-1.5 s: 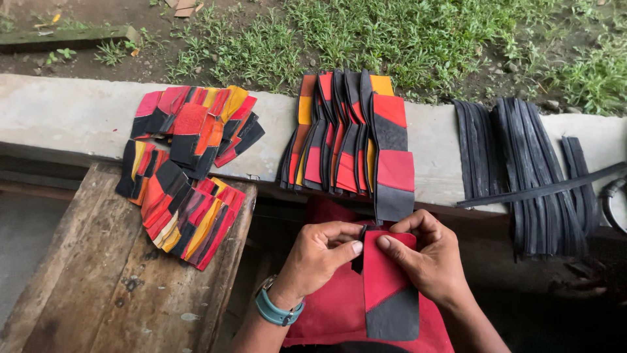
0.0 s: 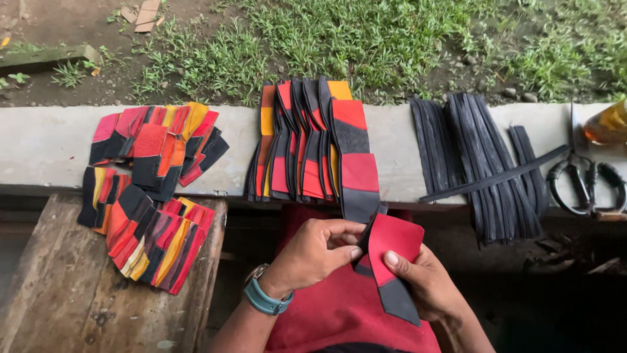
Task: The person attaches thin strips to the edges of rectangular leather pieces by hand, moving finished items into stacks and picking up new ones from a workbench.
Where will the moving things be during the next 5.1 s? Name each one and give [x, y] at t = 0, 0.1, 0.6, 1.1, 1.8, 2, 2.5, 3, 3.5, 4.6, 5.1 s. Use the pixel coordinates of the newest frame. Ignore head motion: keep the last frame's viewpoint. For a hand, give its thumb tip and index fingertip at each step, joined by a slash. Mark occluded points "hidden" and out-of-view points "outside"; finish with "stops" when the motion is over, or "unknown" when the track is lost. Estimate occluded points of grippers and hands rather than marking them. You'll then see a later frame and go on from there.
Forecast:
red and black leather piece: [394, 265] [394, 264] [388, 267] [406, 254] [401, 252] [403, 247] [390, 251] [378, 243] [331, 265] [198, 230] [249, 210]
black zipper strip: [365, 240] [363, 243] [369, 239] [376, 236] [375, 239] [376, 239] [363, 243] [350, 238] hidden [182, 249] [228, 230]
left hand: [356, 251]/[367, 232] [357, 253]/[368, 233] [370, 235]/[366, 242] [366, 261]/[376, 245] [359, 279]/[371, 263] [359, 287]/[369, 268] [363, 270]/[366, 260] [354, 246]/[346, 247] [336, 226]/[333, 225] [184, 266]/[186, 263] [238, 258]/[238, 252]
right hand: [391, 253]/[375, 237] [389, 251]/[374, 236] [382, 268]/[374, 246] [395, 260]/[385, 246] [392, 256]/[385, 247] [393, 252]/[389, 241] [381, 252]/[381, 240] [367, 251]/[373, 224] [351, 257]/[358, 214] [178, 144]/[160, 134] [219, 104]/[209, 79]

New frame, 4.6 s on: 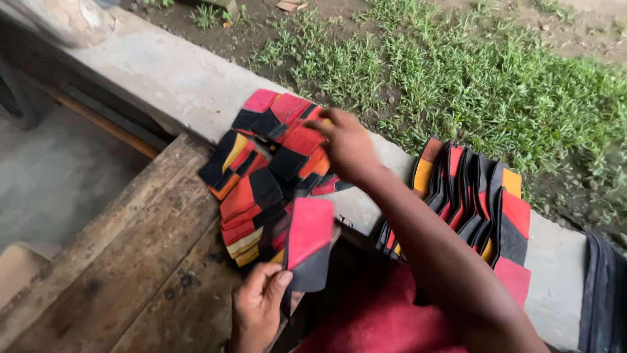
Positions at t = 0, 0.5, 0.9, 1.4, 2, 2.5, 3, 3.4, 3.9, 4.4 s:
red and black leather piece: [310, 243] [382, 250] [454, 248] [451, 262] [450, 263] [444, 253] [445, 252] [438, 251] [443, 253] [445, 256]
black zipper strip: [288, 257] [351, 262] [432, 272] [423, 287] [424, 293] [416, 285] [415, 285] [407, 283] [412, 283] [413, 284]
orange and black leather piece: hidden [402, 109] outside [438, 343] [438, 340] [435, 334] [434, 333] [424, 328] stops
left hand: [287, 278]/[286, 273] [358, 299]/[354, 289] [438, 283]/[435, 288] [422, 298]/[424, 297] [424, 302]/[422, 300] [415, 294]/[419, 300] [412, 309]/[413, 308] [397, 313]/[402, 311] [392, 335]/[400, 324] outside/[395, 340]
right hand: [327, 150]/[314, 132] [423, 142]/[437, 117] [532, 340]/[532, 325] [442, 311]/[459, 305] [443, 310]/[463, 310] [431, 329]/[424, 304] [427, 328]/[424, 303] [418, 334]/[411, 313] [419, 336]/[413, 315] [413, 337]/[416, 317]

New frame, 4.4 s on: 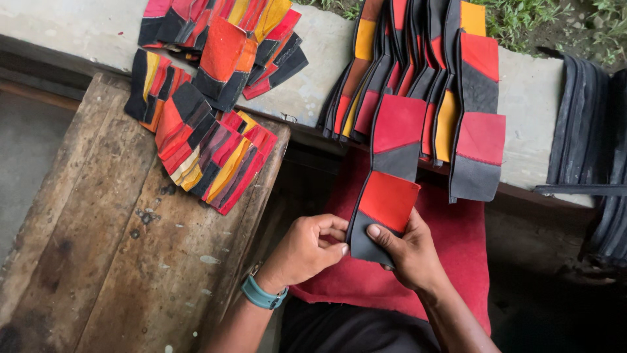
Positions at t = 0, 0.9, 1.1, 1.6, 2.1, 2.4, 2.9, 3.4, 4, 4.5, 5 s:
red and black leather piece: [398, 136] [387, 143] [381, 144] [389, 145] [380, 155] [465, 214] [511, 52] [449, 25] stops
black zipper strip: [368, 175] [351, 177] [348, 180] [357, 186] [348, 196] [404, 235] [475, 113] [469, 54] hidden hidden hidden
orange and black leather piece: [382, 218] [365, 217] [365, 220] [375, 230] [365, 240] [376, 291] [507, 157] [488, 105] [424, 111] stops
stack of leather pieces with zipper strips: [413, 71] [413, 71] [413, 71] [413, 71] [413, 71] [413, 71] [413, 71] [421, 58] [399, 56] stops
black zipper strip: [590, 189] [590, 189] [590, 189] [590, 189] [590, 189] [590, 189] [590, 189] [590, 189] [590, 189] [588, 172] [294, 161]
left hand: [345, 247]/[353, 232] [341, 244]/[340, 239] [344, 246]/[338, 246] [357, 217]/[340, 224] [368, 192]/[347, 203] [407, 258]/[384, 255] [510, 101]/[466, 119] [381, 78]/[347, 37] [366, 74]/[354, 48] [566, 118]/[550, 121] [277, 184]/[281, 175]
right hand: [371, 226]/[377, 207] [355, 226]/[363, 203] [356, 230]/[366, 197] [362, 243]/[367, 207] [365, 256]/[371, 202] [422, 235]/[428, 179] [571, 124]/outside [436, 150]/[457, 96] [559, 134]/[571, 93] outside [339, 89]/[328, 76]

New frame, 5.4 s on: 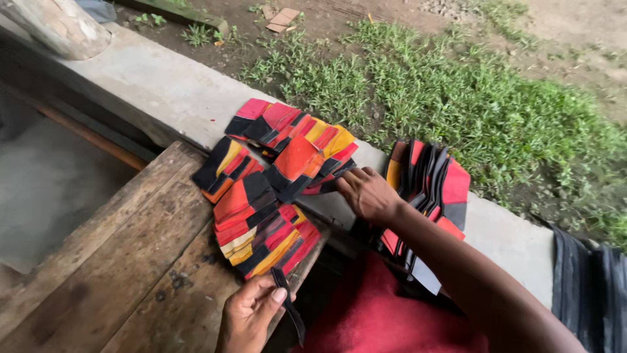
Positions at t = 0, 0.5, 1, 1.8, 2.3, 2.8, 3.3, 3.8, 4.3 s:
black zipper strip: [288, 304] [365, 271] [436, 312] hidden hidden [462, 312] [471, 303] [475, 314] [464, 320]
red and black leather piece: [331, 180] [442, 309] outside outside outside outside outside outside outside
left hand: [281, 290]/[285, 285] [374, 277]/[371, 272] [482, 328]/[490, 317] [501, 310]/[485, 311] [502, 316]/[499, 317] [500, 344]/[505, 335] [514, 331]/[505, 335] outside/[521, 351] outside
right hand: [347, 193]/[346, 186] [460, 290]/[470, 278] [490, 328]/[495, 309] [501, 339]/[511, 303] outside/[493, 315] outside/[495, 337] outside/[495, 340] outside/[509, 352] outside

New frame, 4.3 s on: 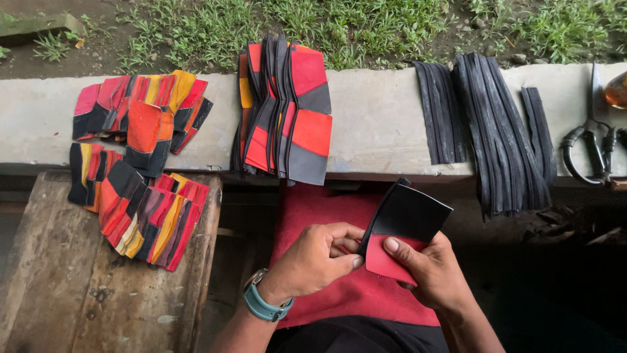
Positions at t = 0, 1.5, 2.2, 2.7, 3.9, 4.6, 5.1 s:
black zipper strip: [375, 218] [272, 292] [199, 243] [179, 263] [334, 204] [336, 214] [336, 204]
red and black leather piece: [401, 233] [329, 233] [225, 237] [206, 244] [349, 175] [351, 183] [356, 185]
orange and black leather piece: hidden hidden hidden hidden [374, 268] [357, 260] [352, 265]
left hand: [359, 260]/[371, 242] [322, 203]/[317, 205] [203, 259]/[205, 261] [182, 273]/[191, 274] [336, 217]/[342, 215] [332, 226]/[340, 224] [341, 217]/[338, 223]
right hand: [391, 240]/[387, 237] [348, 231]/[358, 192] [218, 136]/[224, 137] [213, 151]/[209, 144] [365, 233]/[373, 215] [348, 227]/[370, 198] [351, 238]/[350, 226]

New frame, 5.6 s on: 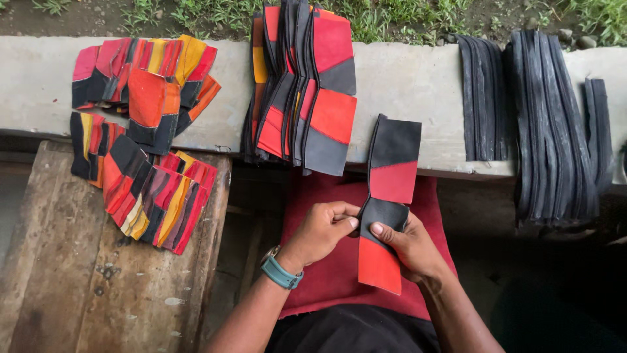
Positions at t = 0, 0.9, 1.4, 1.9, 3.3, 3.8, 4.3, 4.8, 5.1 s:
black zipper strip: [367, 199] [365, 193] [364, 187] [362, 189] [362, 189] [358, 190] [344, 120] [344, 112] [344, 112]
red and black leather piece: [395, 162] [395, 154] [393, 150] [393, 151] [390, 148] [383, 151] [378, 66] [371, 74] [371, 74]
orange and black leather piece: [382, 244] [380, 233] [374, 228] [367, 228] [375, 227] [370, 232] [371, 152] [357, 154] [357, 154]
black zipper strip: [599, 126] [599, 126] [599, 126] [599, 126] [599, 126] [599, 126] [599, 126] [593, 129] outside
left hand: [356, 221]/[364, 216] [350, 229]/[359, 216] [340, 243]/[350, 231] [342, 225]/[340, 232] [355, 241]/[342, 246] [363, 200]/[352, 208] [357, 105]/[351, 121] [576, 137]/[589, 106] [575, 143]/[583, 110]
right hand: [375, 224]/[369, 211] [377, 231]/[365, 213] [370, 229]/[368, 214] [356, 243]/[355, 228] [359, 249]/[364, 226] [355, 260]/[359, 221] [452, 204]/[463, 162] [595, 96]/[607, 92] outside

